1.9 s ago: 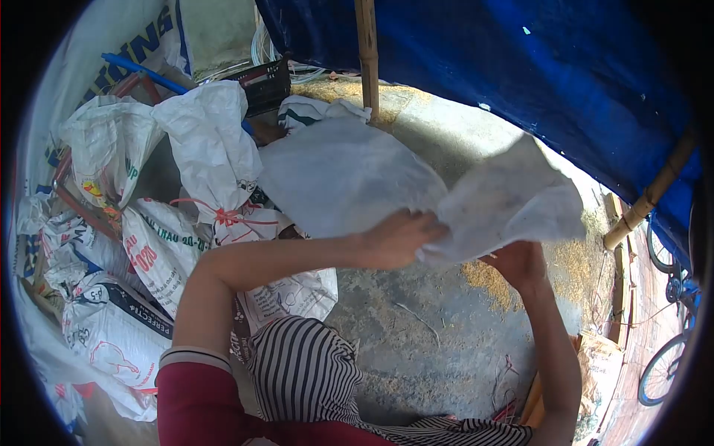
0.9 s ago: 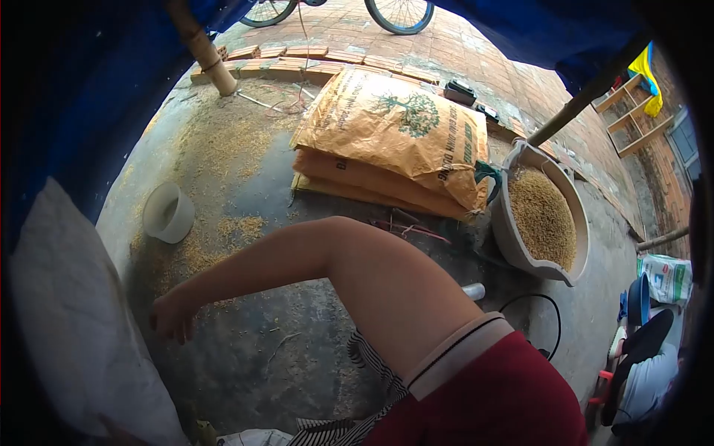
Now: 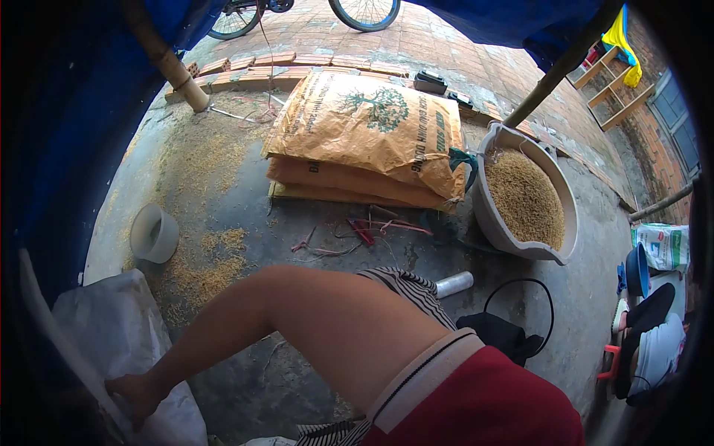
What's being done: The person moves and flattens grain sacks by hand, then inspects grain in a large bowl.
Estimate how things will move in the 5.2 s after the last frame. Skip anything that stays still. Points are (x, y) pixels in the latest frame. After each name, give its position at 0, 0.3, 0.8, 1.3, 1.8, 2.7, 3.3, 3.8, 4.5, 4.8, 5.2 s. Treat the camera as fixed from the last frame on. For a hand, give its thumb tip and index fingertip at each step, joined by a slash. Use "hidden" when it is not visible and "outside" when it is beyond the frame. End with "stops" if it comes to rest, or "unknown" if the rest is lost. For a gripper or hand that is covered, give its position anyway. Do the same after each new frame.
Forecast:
white woven sack: (106, 357) (122, 382) (142, 392) (144, 328) (215, 232) (217, 280) (227, 295) (323, 263) (416, 241) (420, 253) (383, 253)
left hand: (138, 417)/(110, 414) (165, 436)/(131, 435) (118, 445)/(94, 429) (107, 313)/(103, 274) (245, 287)/(246, 226) (273, 331)/(264, 273) (295, 332)/(278, 285) (351, 323)/(365, 272) (447, 254)/(412, 237) (428, 207)/(396, 199) (306, 316)/(280, 296)
right hand: (146, 434)/(107, 393) (67, 338)/(64, 331) (101, 240)/(103, 241) (81, 168)/(103, 200) (200, 151)/(209, 151) (213, 172)/(215, 151) (209, 216)/(211, 198) (377, 190)/(368, 181) (459, 218)/(445, 216) (471, 244)/(456, 244) (458, 225)/(455, 231)

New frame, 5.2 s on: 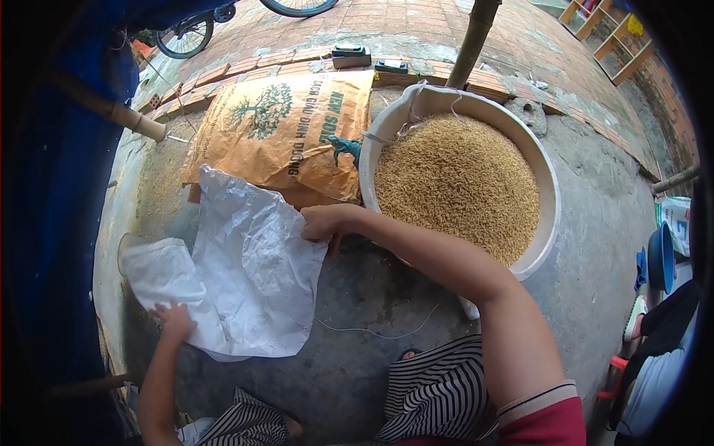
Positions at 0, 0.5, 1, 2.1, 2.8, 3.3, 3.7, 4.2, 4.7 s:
white woven sack: (240, 273) (237, 300) (222, 329) (241, 309) (241, 310) (236, 314) (249, 310) (255, 311) (255, 311)
stack of orange printed sacks: (284, 134) (284, 134) (274, 145) (257, 123) (267, 135) stops
left hand: (197, 324)/(183, 307) (198, 310)/(190, 319) (253, 307)/(250, 287) (295, 329)/(301, 312) (297, 327)/(303, 308) (283, 299)/(289, 284) (311, 306)/(305, 288) (397, 237)/(376, 221) (413, 248)/(416, 251)
right hand: (309, 241)/(312, 247) (292, 265)/(291, 258) (264, 225)/(285, 204) (232, 140)/(248, 131) (283, 171)/(304, 167) (318, 183)/(323, 147) (380, 170)/(399, 145) (434, 170)/(455, 151) (424, 174)/(447, 162)

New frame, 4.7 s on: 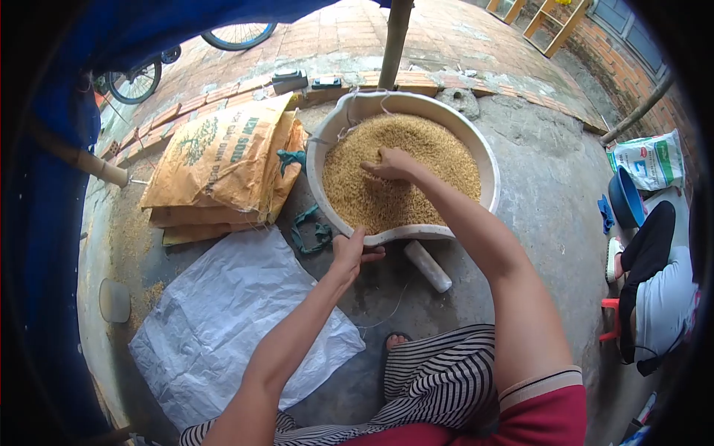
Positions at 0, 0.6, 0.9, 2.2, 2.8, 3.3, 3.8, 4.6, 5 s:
large plastic basin of grain: (402, 167) (377, 204) stops
left hand: (364, 229)/(369, 233) (298, 241)/(303, 248) (294, 239)/(299, 245) stops
right hand: (363, 166)/(382, 153) (401, 153)/(420, 148) (383, 155)/(404, 152) (373, 162)/(382, 170) (400, 162)/(421, 170) (408, 176)/(414, 190) (398, 166)/(391, 178) (313, 177)/(322, 163) (342, 195)/(343, 189)

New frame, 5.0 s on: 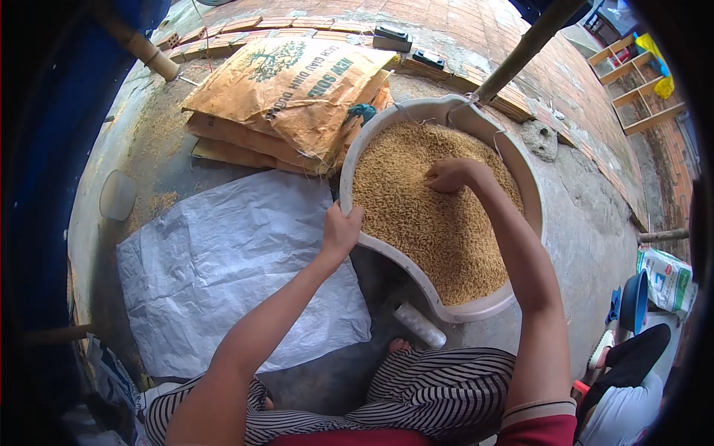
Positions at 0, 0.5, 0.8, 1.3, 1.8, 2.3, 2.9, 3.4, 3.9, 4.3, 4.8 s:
left hand: (358, 207)/(355, 213) (357, 207)/(353, 212) (357, 207)/(354, 212) (359, 208)/(356, 211) (358, 208)/(355, 213) (357, 208)/(355, 213) (358, 208)/(355, 212) (358, 208)/(355, 213) (357, 207)/(341, 191) (350, 194)/(343, 163) (357, 219)/(364, 189)
right hand: (423, 185)/(422, 178) (391, 159)/(397, 139) (389, 165)/(395, 149) (406, 165)/(413, 171) (405, 145)/(397, 140) (411, 152)/(398, 140) (407, 144)/(399, 140) (410, 157)/(399, 150) (410, 189)/(406, 170) (399, 200)/(390, 167) (421, 208)/(402, 184)

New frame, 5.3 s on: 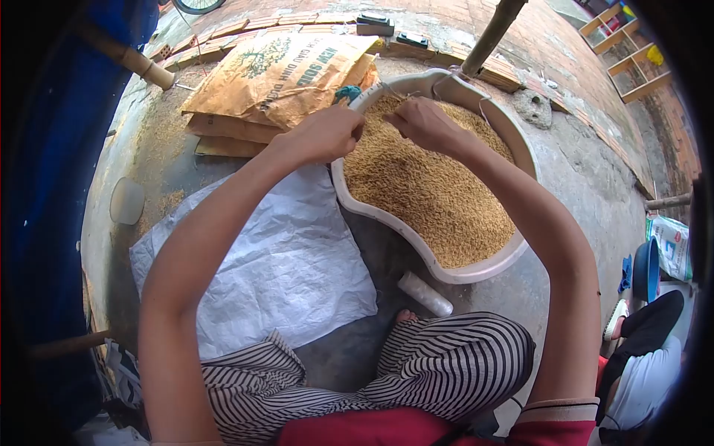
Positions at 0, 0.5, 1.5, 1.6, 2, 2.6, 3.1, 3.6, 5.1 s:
left hand: (350, 142)/(353, 134) (329, 129)/(338, 115) (363, 176)/(369, 168) (369, 195)/(375, 183) (390, 163)/(402, 148) (368, 187)/(388, 158) (395, 187)/(397, 145) (386, 141)/(397, 127) (387, 175)/(367, 176)
right hand: (393, 121)/(397, 116) (372, 136)/(360, 112) (408, 169)/(395, 140) (415, 158)/(406, 132) (414, 187)/(405, 161) (423, 173)/(410, 162) (444, 151)/(440, 137) (386, 188)/(381, 173) (396, 199)/(400, 183)

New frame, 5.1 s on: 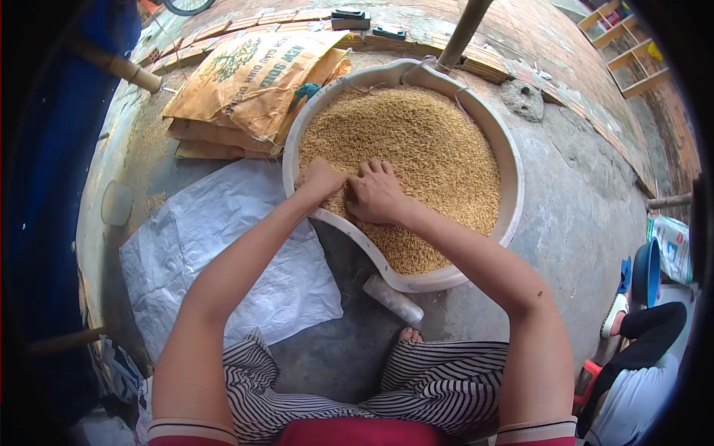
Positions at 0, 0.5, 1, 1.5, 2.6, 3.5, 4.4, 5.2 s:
woven wicker scoop basket: hidden hidden hidden hidden (341, 184) (348, 178) (393, 164) (395, 158)
left hand: (342, 174)/(324, 176) (344, 174)/(325, 171) (344, 178)/(325, 175) (341, 171)/(327, 175) (346, 161)/(338, 168) (342, 132)/(334, 153) (396, 92)/(366, 102) (429, 192)/(349, 146)
right hand: (349, 200)/(356, 183) (349, 199)/(357, 181) (354, 175)/(356, 164) (363, 156)/(364, 146) (381, 137)/(384, 133) (339, 180)/(364, 174) (376, 119)/(377, 126) (376, 116)/(396, 119)

